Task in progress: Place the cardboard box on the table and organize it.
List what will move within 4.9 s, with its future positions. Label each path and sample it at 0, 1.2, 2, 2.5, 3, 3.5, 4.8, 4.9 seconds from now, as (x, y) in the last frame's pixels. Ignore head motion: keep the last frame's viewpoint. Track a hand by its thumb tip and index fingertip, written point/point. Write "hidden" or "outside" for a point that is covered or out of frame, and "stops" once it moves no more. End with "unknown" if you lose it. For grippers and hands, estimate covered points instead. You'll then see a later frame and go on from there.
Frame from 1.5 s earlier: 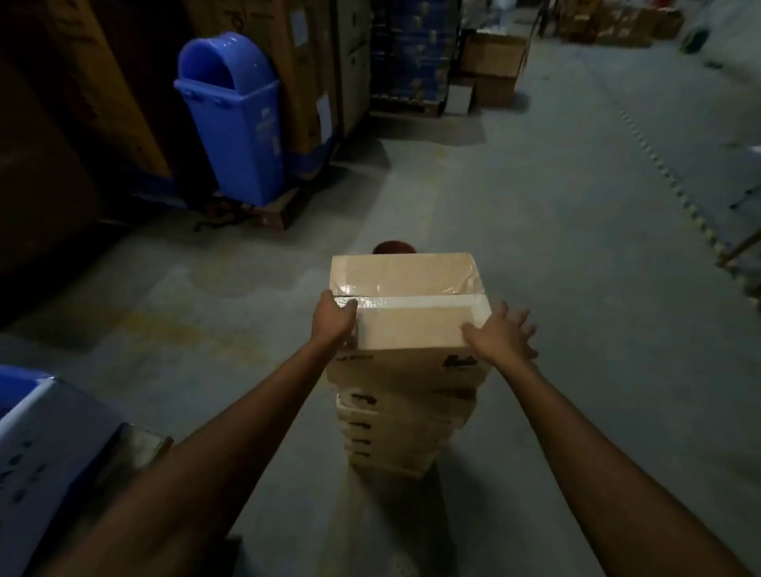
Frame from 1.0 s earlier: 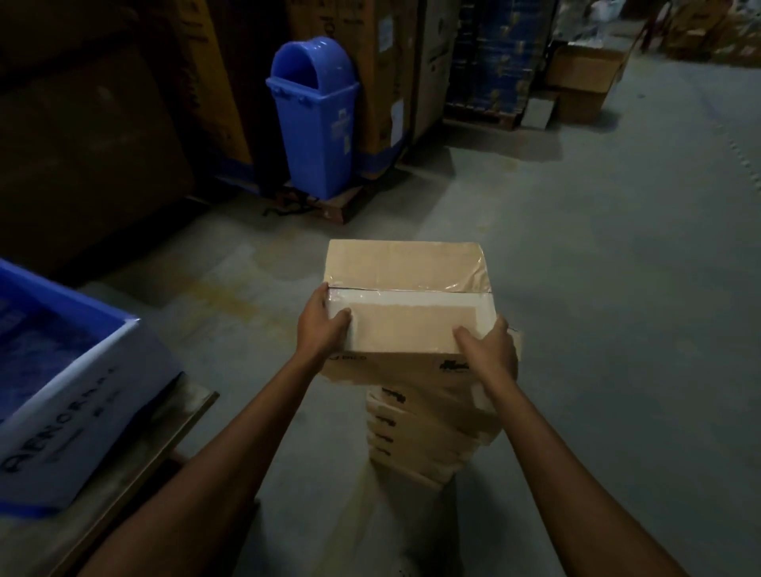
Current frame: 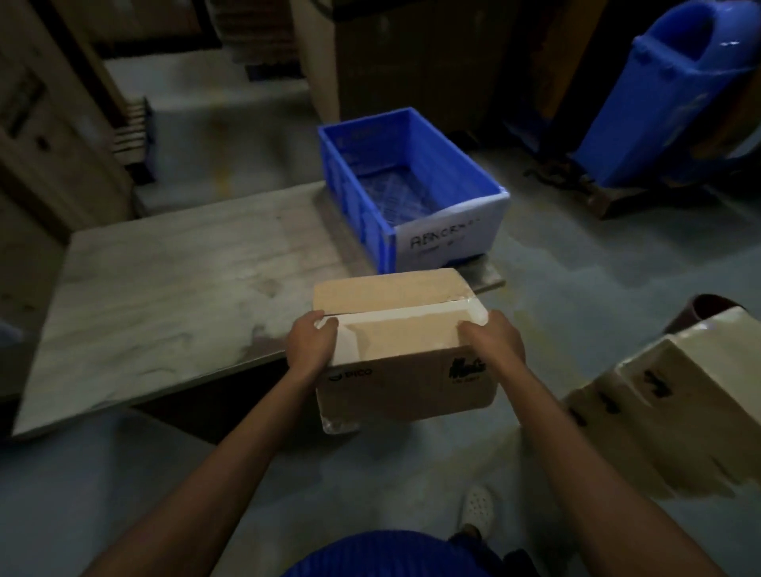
small taped cardboard box: (402, 347) (222, 253) (183, 226) (184, 224) (181, 227) (180, 240) stops
left hand: (333, 317)/(328, 315) (178, 272)/(157, 265) (141, 240)/(127, 230) (152, 241)/(152, 242) (146, 232)/(146, 226) (150, 228)/(149, 225) (189, 233)/(186, 220) (186, 233)/(183, 221)
right hand: (464, 323)/(482, 321) (267, 251)/(296, 233) (184, 235)/(206, 217) (154, 243)/(166, 236) (139, 240)/(157, 227) (144, 248)/(154, 217) (199, 233)/(211, 213) (199, 234)/(212, 212)

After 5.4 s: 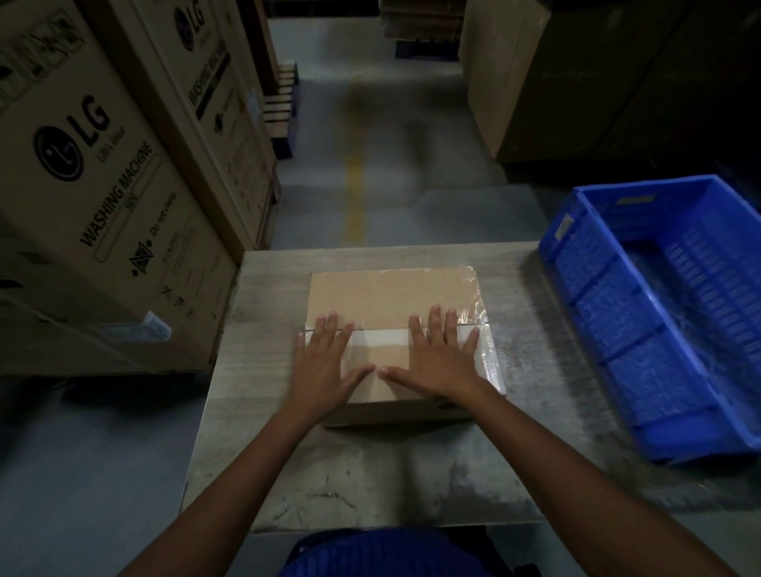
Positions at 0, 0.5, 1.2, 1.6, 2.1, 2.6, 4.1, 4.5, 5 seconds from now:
small taped cardboard box: (398, 343) (398, 345) (394, 345) (393, 343) (393, 342) (392, 343) (382, 315) stops
left hand: (371, 361)/(347, 317) (352, 337)/(315, 302) (343, 384)/(350, 367) (398, 373)/(394, 347) (401, 351)/(383, 315) (349, 316)/(336, 294) (319, 315)/(312, 279) (328, 301)/(323, 301) (344, 283)/(339, 280)
right hand: (382, 365)/(417, 311) (397, 344)/(411, 317) (365, 372)/(362, 353) (423, 356)/(423, 349) (412, 331)/(436, 310) (374, 324)/(385, 300) (387, 310)/(397, 282) (337, 310)/(338, 291) (356, 297)/(354, 268)

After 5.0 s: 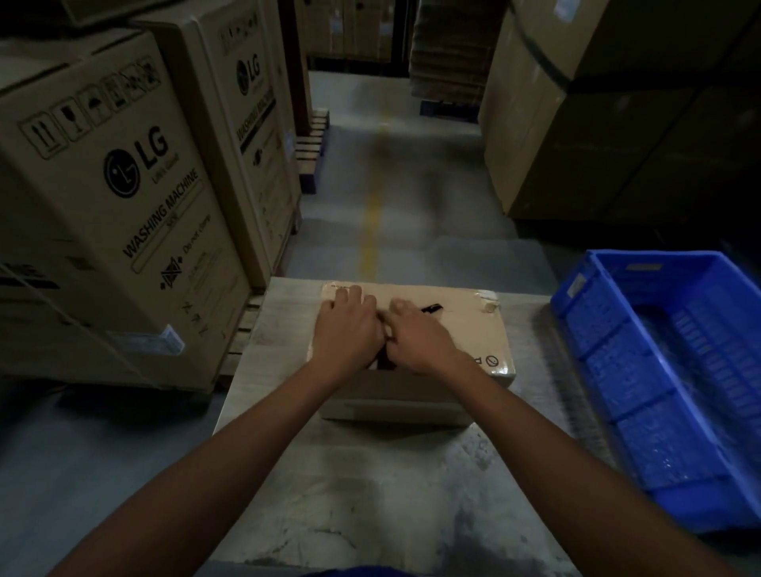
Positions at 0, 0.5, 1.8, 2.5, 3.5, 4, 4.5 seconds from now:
small taped cardboard box: (410, 351) (410, 350) (411, 347) (408, 350) (415, 359) (395, 370) (394, 370)
left hand: (374, 317)/(368, 313) (431, 317)/(418, 320) (403, 334)/(395, 332) (407, 327)/(402, 286) (341, 305)/(326, 291) (318, 395)/(307, 391) (353, 399)/(345, 383)
right hand: (384, 331)/(382, 304) (428, 334)/(445, 298) (408, 348)/(415, 344) (439, 319)/(450, 294) (495, 316)/(527, 305) (462, 393)/(484, 387) (374, 405)/(383, 385)

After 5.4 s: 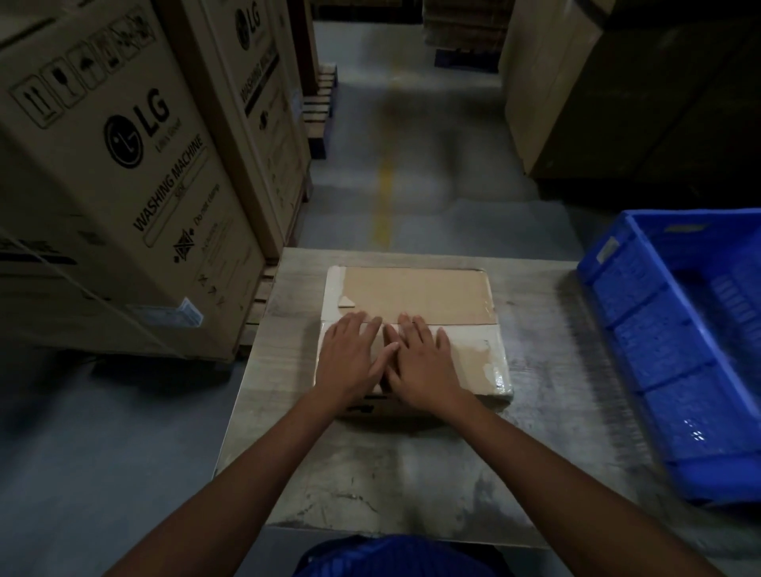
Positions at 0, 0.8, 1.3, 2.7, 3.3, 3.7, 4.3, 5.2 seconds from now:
small taped cardboard box: (413, 339) (411, 340) (412, 342) (415, 341) (415, 340) (416, 340) (415, 328) (415, 311)
left hand: (394, 340)/(376, 322) (434, 356)/(423, 315) (413, 331)/(394, 293) (427, 329)/(415, 285) (447, 351)/(441, 292) (388, 297)/(355, 274) (352, 244)/(322, 250) (337, 309)/(315, 297)
right hand: (385, 352)/(390, 320) (436, 346)/(446, 313) (415, 326)/(441, 292) (437, 355)/(420, 286) (469, 360)/(446, 290) (433, 324)/(466, 291) (479, 266)/(513, 266) (483, 308)/(524, 295)

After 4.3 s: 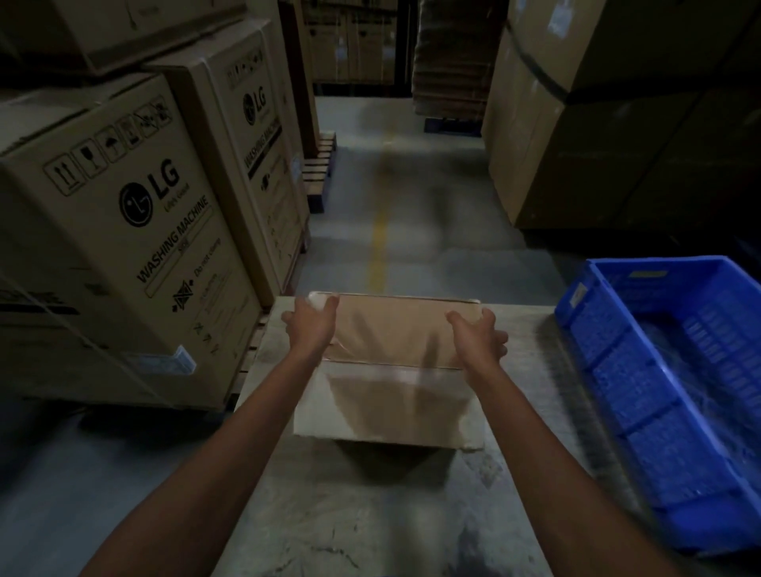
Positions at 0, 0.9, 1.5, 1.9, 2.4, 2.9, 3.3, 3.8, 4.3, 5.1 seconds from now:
small taped cardboard box: (394, 371) (390, 355) (390, 352) (391, 353) (391, 354) (390, 353) (389, 351) (390, 353) (386, 357) (374, 371)
left hand: (333, 293)/(307, 299) (318, 353)/(298, 343) (344, 353)/(340, 348) (355, 331)/(347, 319) (376, 316)/(368, 299) (409, 321)/(402, 299) (412, 332)/(405, 330) (409, 338)/(407, 312) (364, 320)/(341, 294) (283, 339)/(278, 342)
right hand: (450, 312)/(483, 311) (453, 351)/(490, 338) (352, 357)/(357, 350) (353, 340)/(355, 315) (375, 326)/(374, 307) (412, 326)/(411, 295) (416, 329)/(429, 309) (418, 340)/(429, 323) (426, 351)/(445, 323) (441, 359)/(469, 359)

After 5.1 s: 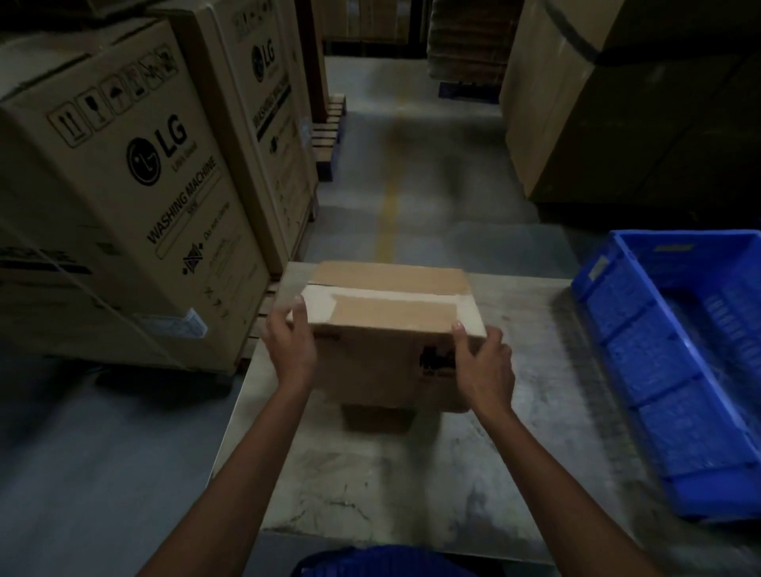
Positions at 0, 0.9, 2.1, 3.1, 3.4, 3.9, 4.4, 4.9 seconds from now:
small taped cardboard box: (390, 335) (389, 338) (389, 340) (395, 343) (423, 321) (382, 313) (397, 312) (395, 310)
left hand: (299, 300)/(293, 304) (351, 357)/(340, 349) (361, 310)/(343, 294) (355, 301)/(316, 286) (369, 304)/(333, 297) (334, 273)/(354, 276) (363, 278)/(355, 263) (383, 322)/(383, 296)
right hand: (459, 325)/(486, 327) (388, 362)/(403, 360) (410, 328)/(426, 311) (444, 319)/(474, 310) (451, 265)/(486, 255) (409, 276)/(425, 253) (419, 289)/(443, 261) (400, 316)/(408, 301)

